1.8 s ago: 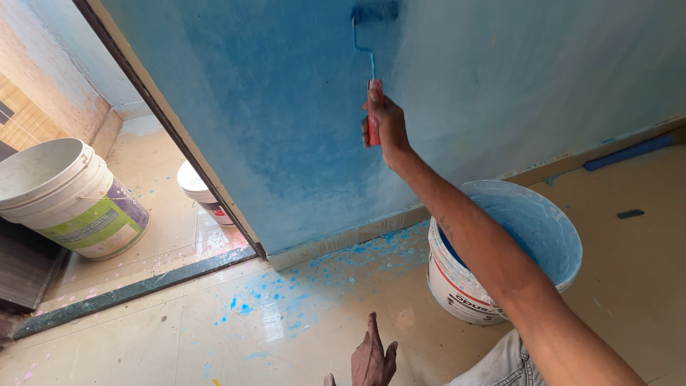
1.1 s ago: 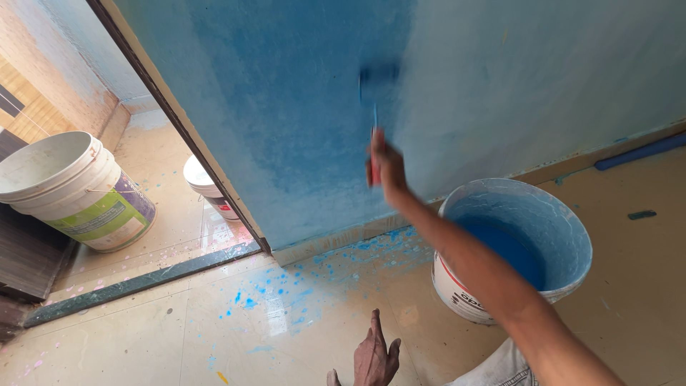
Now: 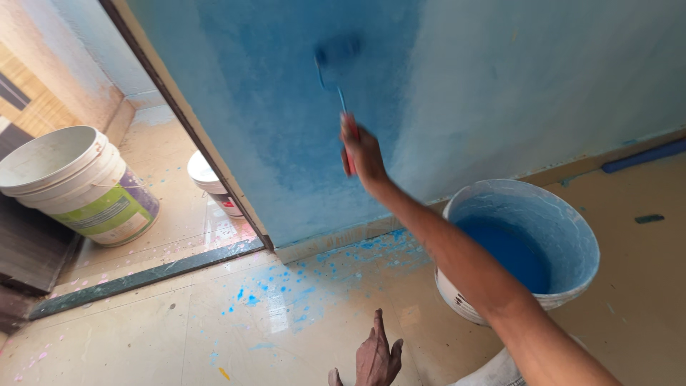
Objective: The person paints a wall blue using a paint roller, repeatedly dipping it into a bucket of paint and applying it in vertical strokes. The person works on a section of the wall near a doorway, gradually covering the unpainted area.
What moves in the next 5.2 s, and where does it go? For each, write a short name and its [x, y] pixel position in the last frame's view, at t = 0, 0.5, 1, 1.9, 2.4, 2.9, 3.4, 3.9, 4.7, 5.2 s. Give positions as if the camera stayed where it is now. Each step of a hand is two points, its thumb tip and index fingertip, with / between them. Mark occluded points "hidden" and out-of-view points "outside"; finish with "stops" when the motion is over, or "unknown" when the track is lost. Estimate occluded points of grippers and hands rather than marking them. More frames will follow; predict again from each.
small paint roller with red handle: [342, 100] [348, 155] [342, 156] [326, 160] [304, 120] [339, 191] [283, 131] [343, 209] [339, 209] [298, 172]
right hand: [346, 123]/[343, 145] [353, 172]/[349, 191] [345, 173]/[342, 190] [329, 179]/[329, 192] [312, 143]/[313, 163] [339, 205]/[341, 219] [295, 158]/[305, 172] [342, 221]/[346, 236] [338, 221]/[338, 235] [310, 193]/[320, 201]

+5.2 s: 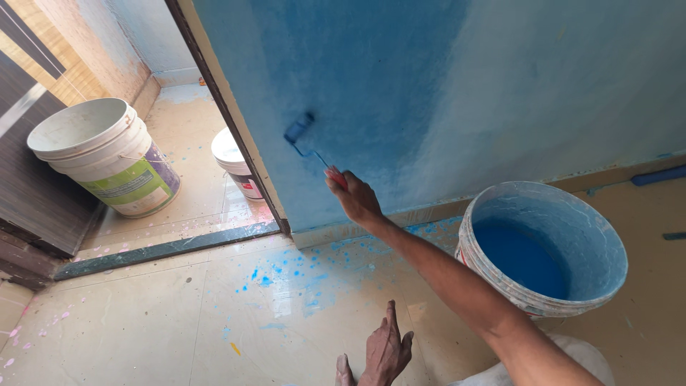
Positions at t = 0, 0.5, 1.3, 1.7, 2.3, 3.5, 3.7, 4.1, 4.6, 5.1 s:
small paint roller with red handle: [320, 159] [345, 184] [388, 186] [338, 191] [343, 193] [404, 181] [395, 183] [347, 192] [373, 188] [400, 181]
right hand: [330, 181]/[339, 190] [344, 198]/[342, 213] [401, 203]/[415, 203] [356, 205]/[367, 198] [359, 205]/[366, 200] [417, 197]/[429, 193] [411, 198]/[423, 196] [362, 204]/[372, 199] [387, 202]/[398, 198] [416, 197]/[426, 193]

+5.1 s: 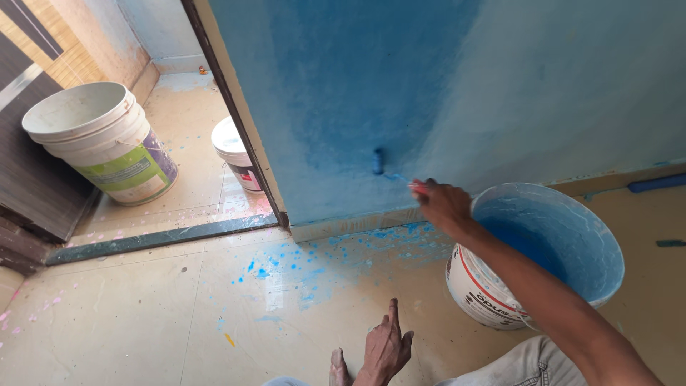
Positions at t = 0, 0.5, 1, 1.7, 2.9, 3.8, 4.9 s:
small paint roller with red handle: [401, 178] [343, 187] [367, 183] [374, 180] [393, 174] [385, 171] [334, 175]
right hand: [416, 195]/[426, 191] [358, 199]/[370, 197] [381, 196]/[392, 194] [387, 195]/[399, 194] [406, 190]/[418, 186] [399, 189]/[411, 185] [348, 188]/[362, 188]

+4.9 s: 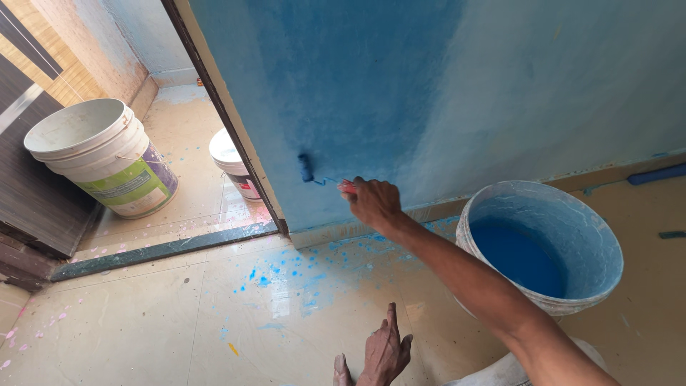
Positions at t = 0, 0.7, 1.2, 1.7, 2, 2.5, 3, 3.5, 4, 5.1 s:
small paint roller with red handle: [331, 180] [334, 178] [335, 177] [355, 200] [337, 209] [335, 183] [337, 188] [339, 189] [336, 188] [354, 194]
right hand: [346, 193]/[360, 192] [349, 190]/[363, 188] [350, 191]/[364, 189] [368, 216]/[373, 218] [342, 225]/[339, 239] [335, 203]/[335, 216] [334, 208]/[336, 217] [337, 207]/[337, 217] [332, 208]/[329, 218] [351, 210]/[351, 218]

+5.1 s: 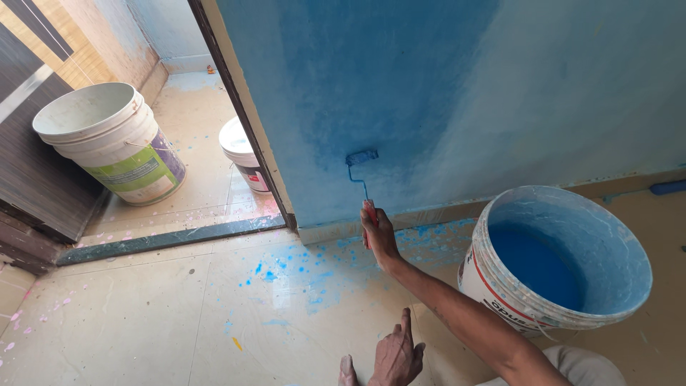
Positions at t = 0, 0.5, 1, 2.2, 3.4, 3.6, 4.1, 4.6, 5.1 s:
small paint roller with red handle: [366, 191] [363, 184] [363, 180] [325, 164] [338, 168] [339, 154] [339, 157] [343, 150] [354, 152]
right hand: [362, 207]/[361, 215] [364, 206]/[366, 213] [363, 200]/[369, 203] [329, 188]/[330, 195] [339, 186]/[340, 200] [346, 175]/[351, 191] [346, 174]/[352, 193] [351, 169]/[353, 182] [363, 170]/[371, 181]

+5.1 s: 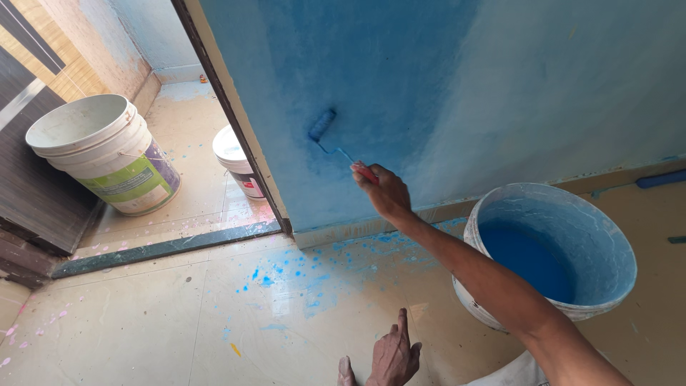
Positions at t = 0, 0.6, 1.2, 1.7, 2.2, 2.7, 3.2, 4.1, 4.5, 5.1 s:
small paint roller with red handle: [346, 155] [345, 156] [332, 158] [303, 148] [289, 113] [293, 91] [337, 103] [348, 112] [315, 109] [311, 88]
right hand: [356, 173]/[364, 183] [358, 174]/[368, 185] [340, 176]/[348, 190] [307, 169]/[310, 185] [293, 142]/[290, 156] [300, 122]/[296, 136] [350, 123]/[361, 140] [358, 132]/[363, 151] [316, 125]/[309, 145] [312, 109]/[298, 130]

